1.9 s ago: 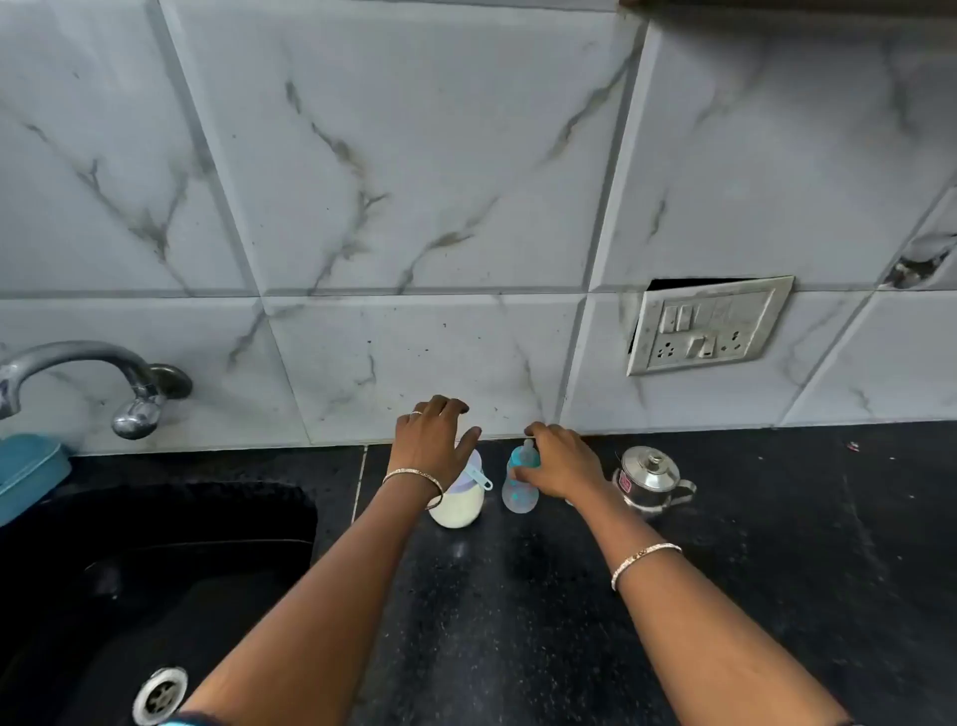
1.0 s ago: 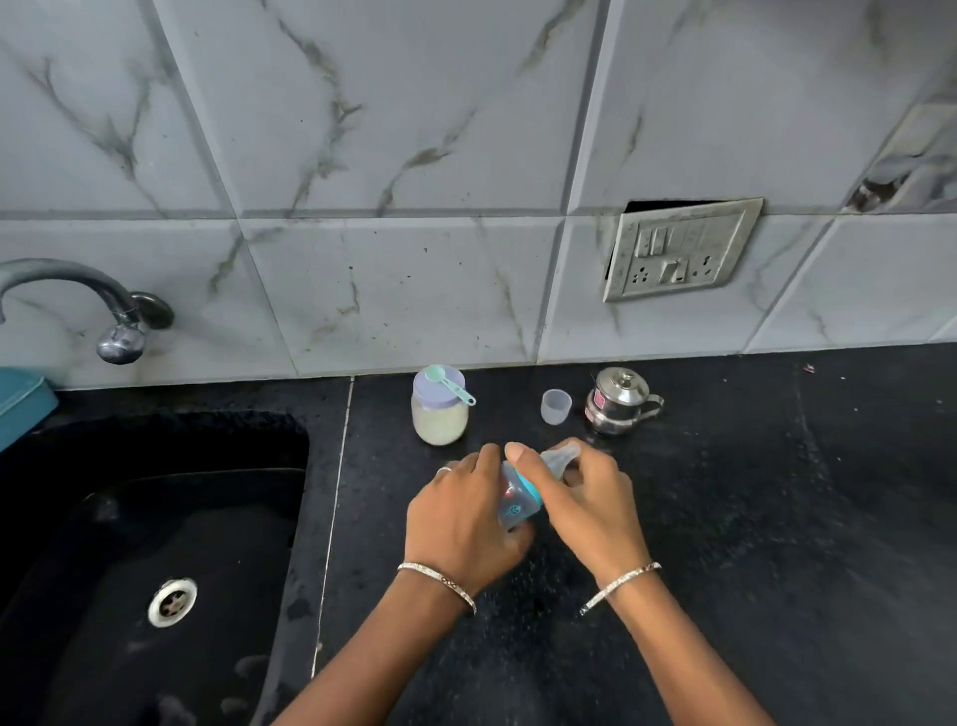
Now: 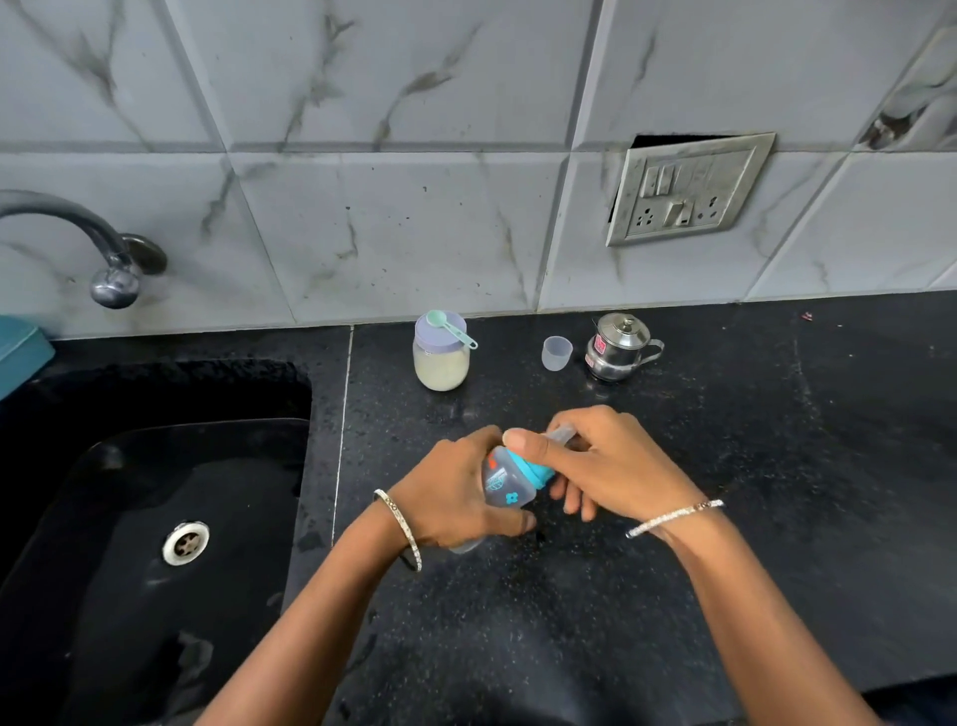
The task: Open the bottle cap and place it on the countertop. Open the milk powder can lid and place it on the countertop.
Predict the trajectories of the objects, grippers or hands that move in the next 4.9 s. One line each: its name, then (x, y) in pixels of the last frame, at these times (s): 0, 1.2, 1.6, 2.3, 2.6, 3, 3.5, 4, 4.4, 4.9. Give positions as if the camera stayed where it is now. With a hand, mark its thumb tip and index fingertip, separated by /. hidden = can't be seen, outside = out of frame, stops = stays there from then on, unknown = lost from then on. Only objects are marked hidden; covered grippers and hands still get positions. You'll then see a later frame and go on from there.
blue bottle cap with nipple: (535, 457) (574, 440) (573, 491) stops
clear milk powder jar: (441, 364) (441, 364) (441, 364) (441, 364) (441, 364) (443, 357) (446, 383) (473, 426) (496, 434) (508, 448)
lavender jar lid: (440, 329) (440, 329) (440, 329) (440, 329) (440, 329) (442, 325) (460, 360) (495, 383) (536, 405) (538, 428)
mint green measuring spoon: (450, 328) (450, 328) (450, 328) (450, 328) (450, 328) (450, 319) (515, 317) (513, 344) (539, 339) (591, 367)
left hand: (533, 520)/(515, 464) (531, 494)/(509, 455) (534, 509)/(513, 467) (448, 495)/(455, 428) (445, 382)/(409, 347) (468, 363)/(425, 329) (475, 407)/(429, 350) (512, 455)/(466, 375) (527, 479)/(505, 380) (529, 503)/(509, 399)
right hand: (511, 440)/(535, 466) (560, 446)/(575, 418) (563, 504)/(568, 470) (563, 503)/(564, 442) (515, 340)/(514, 344) (455, 338)/(470, 305) (514, 345)/(495, 344) (459, 372)/(499, 389) (496, 394)/(523, 392) (548, 365)/(585, 425)

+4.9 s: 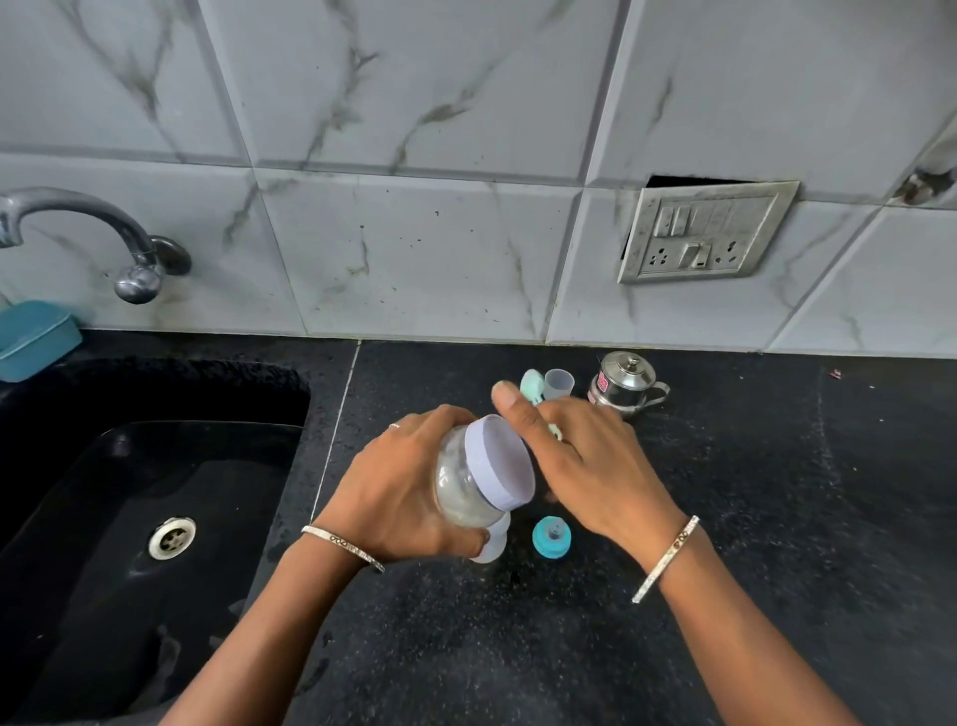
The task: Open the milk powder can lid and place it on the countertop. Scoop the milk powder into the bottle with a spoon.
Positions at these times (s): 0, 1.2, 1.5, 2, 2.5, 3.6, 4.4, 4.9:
clear milk powder jar: (470, 479) (447, 459) (425, 462) (435, 463) (459, 480) (453, 478) (454, 479) (447, 485)
lavender jar lid: (501, 461) (589, 436) (621, 499) (612, 528) hidden (602, 531) stops
mint green measuring spoon: (540, 401) (630, 399) (668, 478) (665, 515) (490, 484) (504, 470) stops
left hand: (488, 540)/(482, 428) (477, 504)/(457, 412) (460, 512)/(435, 417) (468, 527)/(447, 418) (483, 544)/(460, 427) (486, 546)/(447, 437) (487, 544)/(447, 438) (479, 550)/(440, 443)
right hand: (510, 396)/(555, 463) (588, 444)/(606, 397) (607, 517)/(637, 474) (601, 565)/(644, 521) (516, 490)/(513, 483) (532, 483)/(539, 453) (526, 485)/(528, 460) (542, 487)/(543, 465)

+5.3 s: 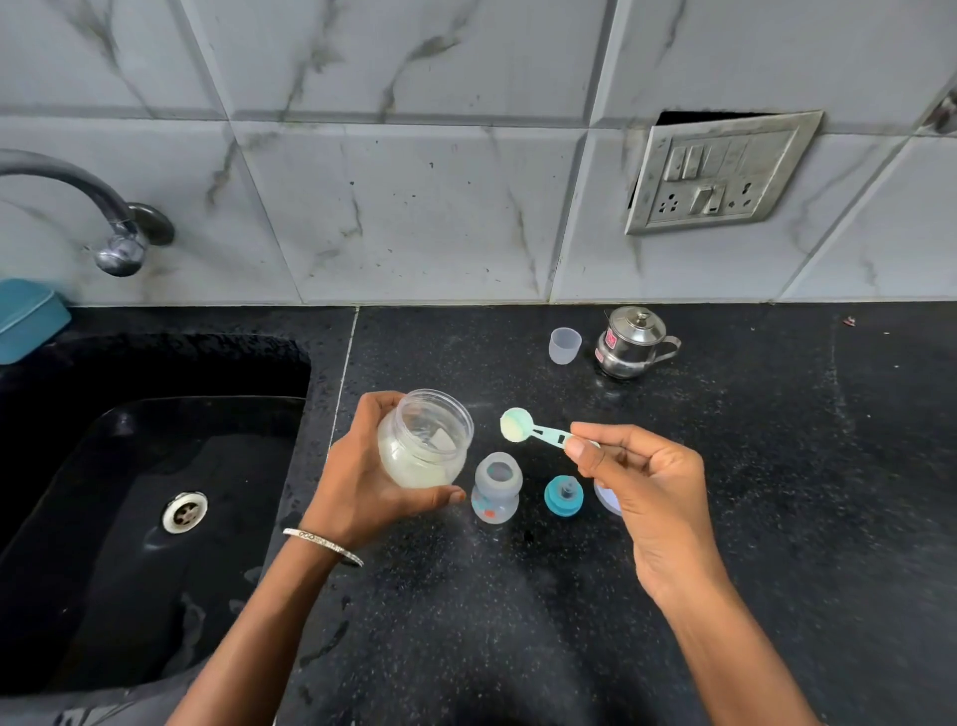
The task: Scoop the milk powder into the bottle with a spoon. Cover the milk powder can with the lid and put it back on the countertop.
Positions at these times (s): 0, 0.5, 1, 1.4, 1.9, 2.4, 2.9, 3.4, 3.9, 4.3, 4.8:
clear milk powder jar: (425, 440) (411, 444) (411, 444) (411, 446) (417, 450) (422, 448) (445, 456) (440, 471) (454, 478) stops
lavender jar lid: (612, 493) (612, 493) (612, 493) (612, 493) (612, 493) (624, 479) (544, 393) (461, 429) (470, 443) (465, 451) (463, 448)
mint green measuring spoon: (540, 431) (516, 474) (517, 477) (521, 474) (656, 435) (633, 431) (570, 362) (508, 385) (490, 378) (491, 384) (495, 365)
left hand: (464, 500)/(413, 404) (453, 502)/(401, 410) (454, 502)/(399, 409) (453, 506)/(398, 412) (459, 507)/(407, 413) (461, 510)/(414, 412) (482, 521)/(446, 416) (483, 523)/(457, 412) (488, 536)/(470, 426) stops
right hand: (572, 445)/(577, 427) (547, 488)/(534, 479) (546, 491)/(534, 480) (544, 487)/(540, 478) (659, 469)/(634, 455) (598, 509)/(627, 446) (539, 422)/(539, 369) (475, 478)/(480, 405) (474, 483)/(466, 399) (465, 477)/(463, 422) (469, 483)/(467, 393)

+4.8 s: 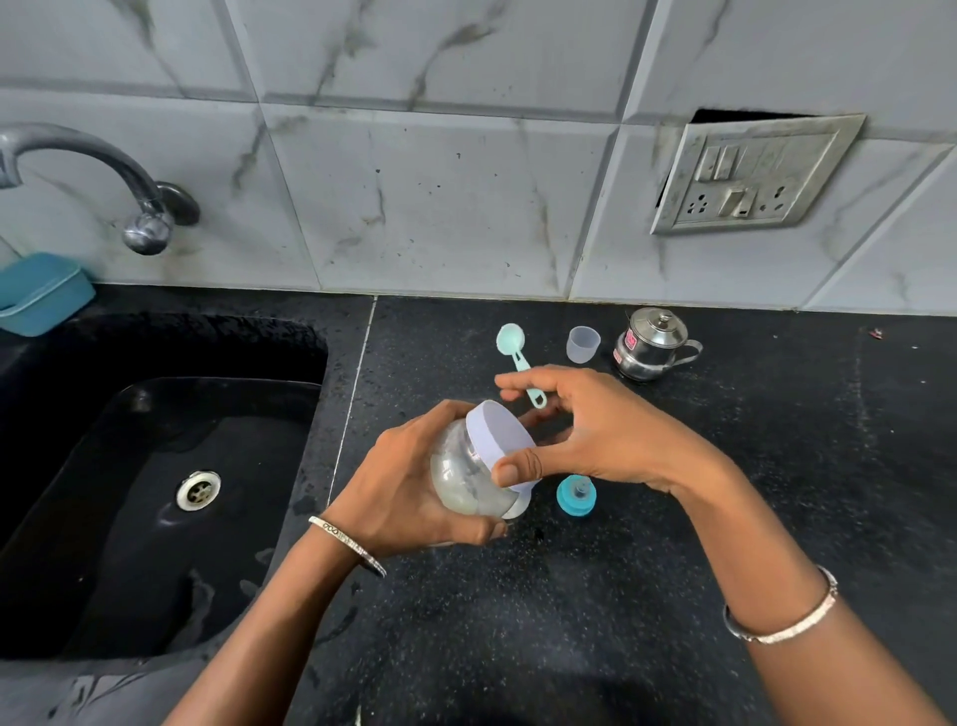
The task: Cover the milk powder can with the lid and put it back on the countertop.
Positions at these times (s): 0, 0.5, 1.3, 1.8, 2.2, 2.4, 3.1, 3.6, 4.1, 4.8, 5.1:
clear milk powder jar: (473, 470) (475, 466) (476, 459) (477, 455) (474, 444) (470, 442) (466, 440) (466, 432) (475, 397) (472, 340) (473, 340)
lavender jar lid: (502, 443) (508, 441) (510, 440) (508, 436) (503, 421) (497, 419) (491, 416) (489, 402) (496, 364) (471, 311) (474, 310)
mint green measuring spoon: (520, 361) (506, 372) (535, 395) (536, 395) (532, 370) (533, 364) (504, 348) (501, 329) (510, 318) (499, 297) (485, 307)
left hand: (507, 528)/(493, 416) (504, 524)/(490, 415) (507, 519)/(495, 408) (501, 511)/(492, 403) (502, 501)/(490, 393) (496, 496)/(484, 391) (494, 492)/(479, 384) (494, 481)/(473, 374) (512, 438)/(479, 350) (500, 352)/(458, 306) (498, 352)/(459, 308)
right hand: (491, 477)/(489, 387) (486, 465)/(481, 408) (483, 433)/(523, 435) (480, 431)/(525, 432) (473, 419)/(502, 408) (482, 411)/(504, 390) (489, 484)/(476, 369) (452, 444)/(476, 346) (454, 386)/(487, 337) (509, 321)/(515, 319) (496, 326)/(500, 325)

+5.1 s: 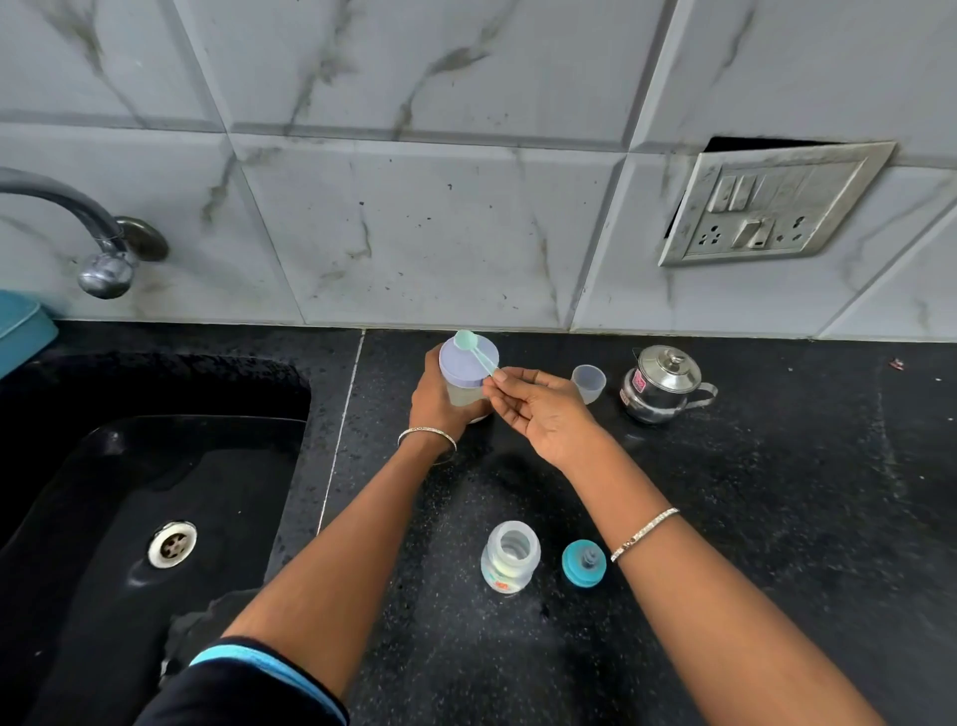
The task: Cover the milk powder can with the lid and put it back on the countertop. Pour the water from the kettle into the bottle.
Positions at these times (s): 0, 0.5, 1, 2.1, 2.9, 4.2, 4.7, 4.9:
clear plastic baby bottle: (510, 558) (510, 558) (510, 558) (473, 476) (462, 461) (485, 501) (471, 498) (467, 504)
small steel kettle: (661, 383) (661, 383) (661, 383) (661, 383) (666, 391) (604, 485) (565, 475) (558, 482)
left hand: (496, 400)/(452, 349) (491, 419)/(431, 348) (452, 506)/(458, 453) (513, 489)/(483, 456) (504, 466)/(473, 430) (526, 545)/(499, 491) (507, 542)/(481, 486) (499, 554)/(473, 490)
right hand: (493, 377)/(497, 375) (490, 375)/(496, 378) (558, 418)/(565, 421) (718, 419)/(712, 429) (692, 389)/(695, 410) (634, 428)/(649, 457) (566, 419)/(603, 448) (554, 429)/(590, 452)

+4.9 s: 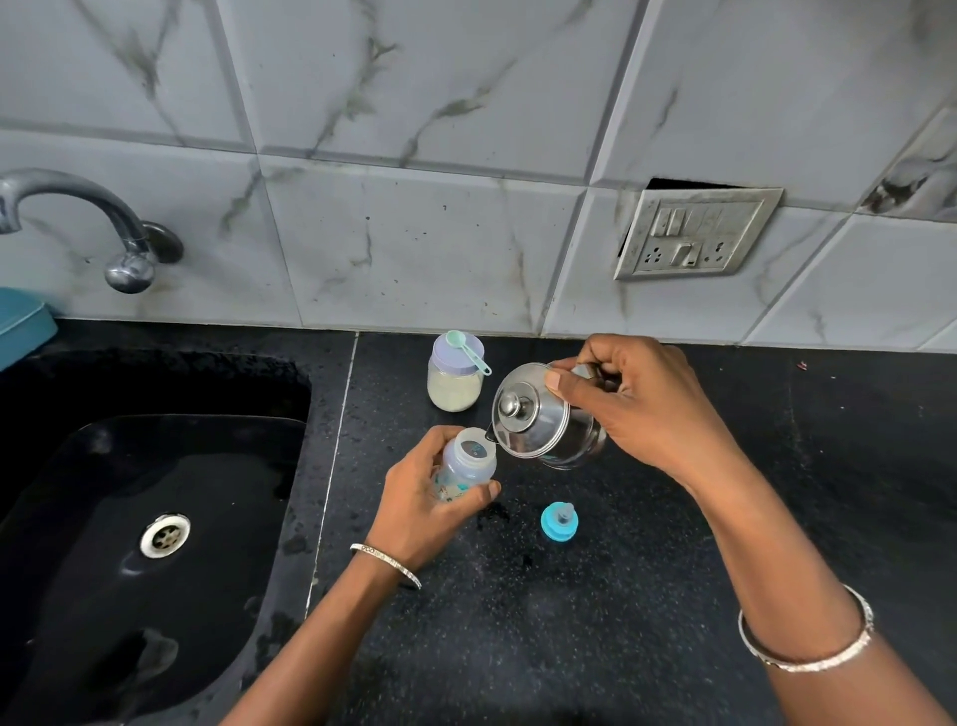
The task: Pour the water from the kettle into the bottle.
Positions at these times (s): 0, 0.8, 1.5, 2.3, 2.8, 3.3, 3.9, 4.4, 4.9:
clear plastic baby bottle: (465, 466) (459, 461) (475, 466) (488, 473) (489, 474) stops
small steel kettle: (549, 415) (539, 411) (562, 409) (576, 417) (572, 419) (572, 423) stops
left hand: (500, 485)/(477, 441) (491, 480)/(469, 439) (511, 486)/(485, 444) (523, 493)/(496, 451) stops
right hand: (546, 373)/(571, 393) (538, 375)/(556, 387) (554, 372)/(567, 379) (566, 385)/(587, 394) (560, 388)/(585, 395) (562, 392)/(589, 403) (560, 393)/(585, 403) stops

